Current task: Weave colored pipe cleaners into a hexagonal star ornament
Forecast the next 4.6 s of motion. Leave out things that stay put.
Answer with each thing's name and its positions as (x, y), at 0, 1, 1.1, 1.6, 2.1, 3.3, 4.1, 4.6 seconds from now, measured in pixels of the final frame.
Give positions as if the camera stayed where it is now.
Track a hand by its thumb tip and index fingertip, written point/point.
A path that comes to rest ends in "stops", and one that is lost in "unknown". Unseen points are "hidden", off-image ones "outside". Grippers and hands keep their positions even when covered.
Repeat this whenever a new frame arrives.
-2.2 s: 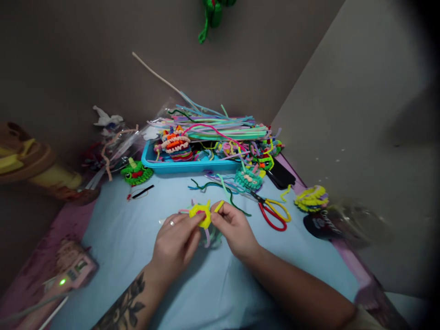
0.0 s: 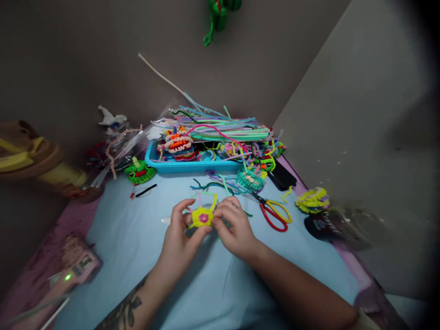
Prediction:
yellow woven hexagonal star ornament: (203, 217) (201, 220) (202, 219) (205, 220) (204, 224) (205, 214) (184, 201) (170, 197)
magenta pipe cleaner: (214, 128) (214, 128) (214, 128) (214, 128) (214, 128) (214, 128) (214, 128) (196, 129)
left hand: (209, 225)/(194, 202) (208, 218)/(195, 201) (208, 219)/(195, 201) (207, 224)/(199, 204) (209, 224)/(200, 206) (209, 219)/(208, 226) (190, 209)/(190, 218) (176, 203)/(176, 215)
right hand: (215, 217)/(214, 224) (208, 224)/(212, 226) (207, 224)/(213, 226) (210, 228)/(217, 228) (217, 218)/(213, 209) (215, 212)/(213, 216) (213, 167)/(210, 164) (200, 133)/(198, 135)

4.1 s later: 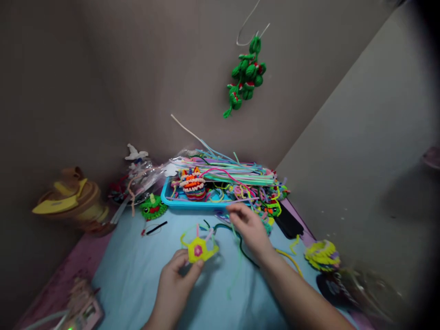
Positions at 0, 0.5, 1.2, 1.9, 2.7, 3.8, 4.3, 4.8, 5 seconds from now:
yellow woven hexagonal star ornament: (198, 249) (186, 243) (187, 243) (185, 243) (164, 237) (170, 238) (201, 249) (204, 252) (206, 254)
light pink pipe cleaner: hidden hidden hidden hidden hidden hidden (284, 302) (270, 287) (268, 283)
magenta pipe cleaner: (224, 172) (210, 172) hidden hidden hidden hidden (258, 183) stops
left hand: (204, 260)/(203, 269) (191, 252)/(189, 263) (191, 252)/(191, 261) (192, 252)/(192, 259) (171, 243)/(175, 249) (176, 246)/(178, 254) (207, 264)/(206, 268) (210, 266)/(208, 271) (211, 267)/(209, 269)
right hand: (228, 215)/(224, 211) (213, 175)/(211, 176) (225, 166)/(217, 161) (222, 171)/(215, 170) (181, 164)/(183, 159) (105, 128)/(81, 144) (227, 257)/(219, 257) (218, 263)/(217, 266) (222, 261)/(221, 267)

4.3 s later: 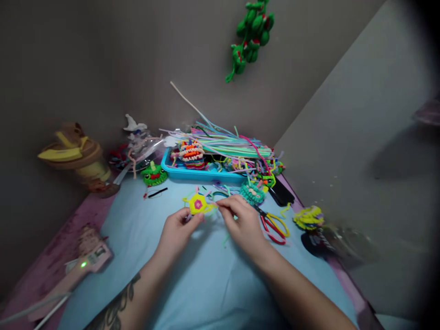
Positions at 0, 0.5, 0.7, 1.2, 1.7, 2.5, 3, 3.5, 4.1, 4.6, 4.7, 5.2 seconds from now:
yellow woven hexagonal star ornament: (198, 204) (201, 208) (203, 209) (203, 211) (201, 212) (201, 212) (201, 212) (203, 213) (198, 221) (205, 222) (207, 216) (206, 207)
light pink pipe cleaner: (269, 236) (258, 228) (257, 226) (253, 227) (251, 226) (251, 228) (252, 228) (255, 228) (253, 227) (254, 229) (254, 229) (257, 229)
left hand: (204, 215)/(202, 220) (206, 217)/(204, 223) (208, 219)/(205, 222) (204, 219)/(206, 214) (207, 224)/(211, 220) (205, 221)/(207, 221) (205, 221)/(208, 223) (206, 223)/(208, 219) (201, 222)/(209, 221) (202, 225)/(207, 224) (206, 226)/(213, 222) (201, 219)/(196, 208)
right hand: (223, 207)/(215, 207) (214, 214)/(213, 215) (217, 213)/(216, 217) (215, 217)/(214, 222) (215, 218)/(214, 223) (211, 220)/(211, 222) (210, 221)/(212, 222) (214, 221)/(213, 224) (212, 226)/(210, 228) (212, 221)/(212, 225) (214, 218)/(214, 222) (216, 210)/(219, 212)

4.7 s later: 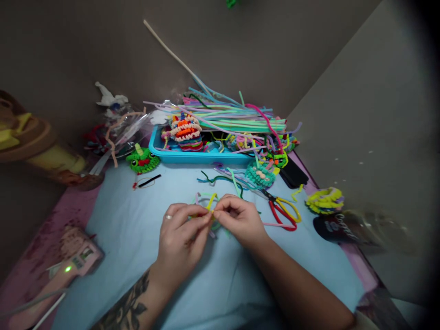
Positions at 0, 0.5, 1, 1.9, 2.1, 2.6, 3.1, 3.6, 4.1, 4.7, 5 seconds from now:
yellow woven hexagonal star ornament: (206, 210) (205, 199) (196, 204) (202, 213) (201, 208) (200, 205) (204, 206) (205, 211) (209, 197) (201, 203) (193, 198)
light pink pipe cleaner: (267, 225) (271, 226) (267, 228) (265, 221) (265, 220) (267, 221) (267, 221) (274, 227) (275, 231) (263, 228) (267, 223)
left hand: (206, 222)/(214, 218) (199, 213)/(192, 200) (203, 211)/(203, 205) (208, 217)/(212, 211) (206, 216)/(209, 208) (201, 215)/(205, 202) (202, 213)/(205, 203) (202, 218)/(208, 209) (192, 208)/(191, 195) (204, 213)/(196, 194) (197, 207)/(187, 187)
right hand: (215, 212)/(215, 216) (217, 203)/(221, 204) (215, 212)/(211, 211) (219, 220)/(212, 224) (218, 216)/(213, 220) (220, 214)/(217, 221) (219, 214)/(215, 219) (215, 216)/(214, 214) (218, 205)/(217, 210) (211, 211)/(207, 214) (218, 204)/(213, 205)

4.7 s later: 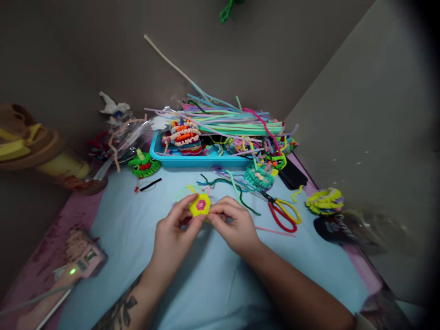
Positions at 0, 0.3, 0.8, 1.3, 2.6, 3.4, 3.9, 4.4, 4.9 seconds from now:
yellow woven hexagonal star ornament: (200, 205) (193, 201) (161, 187) (188, 197) (194, 203) (154, 189) (195, 202) (201, 201) (203, 206)
light pink pipe cleaner: (261, 229) (265, 224) (214, 170) (232, 188) (228, 192) (177, 225) (200, 245) (208, 269) (210, 289)
left hand: (203, 215)/(196, 197) (197, 209)/(187, 191) (169, 193)/(153, 179) (196, 206)/(183, 189) (198, 211)/(187, 194) (164, 194)/(145, 183) (201, 210)/(189, 192) (203, 210)/(196, 194) (207, 216)/(202, 200)
right hand: (210, 214)/(207, 217) (217, 206)/(213, 207) (255, 181)/(250, 180) (218, 203)/(221, 202) (200, 222)/(206, 211) (226, 203)/(225, 202) (208, 215)/(205, 214) (214, 211)/(211, 211) (215, 219)/(204, 219)

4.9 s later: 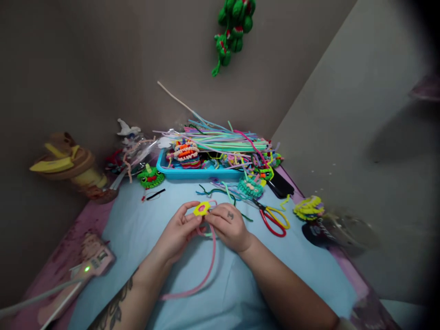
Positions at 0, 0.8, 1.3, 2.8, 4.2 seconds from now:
yellow woven hexagonal star ornament: (201, 209) (194, 207) (190, 205) (191, 202) (195, 205)
light pink pipe cleaner: (206, 278) (207, 276) (186, 253) (194, 275) (181, 273)
left hand: (204, 216)/(201, 205) (198, 211)/(192, 198) (194, 210)/(181, 191) (193, 208)/(183, 191) (199, 211)/(196, 199)
right hand: (211, 220)/(202, 219) (208, 219)/(199, 214) (215, 218)/(207, 212) (210, 218)/(197, 220) (204, 211)/(202, 212)

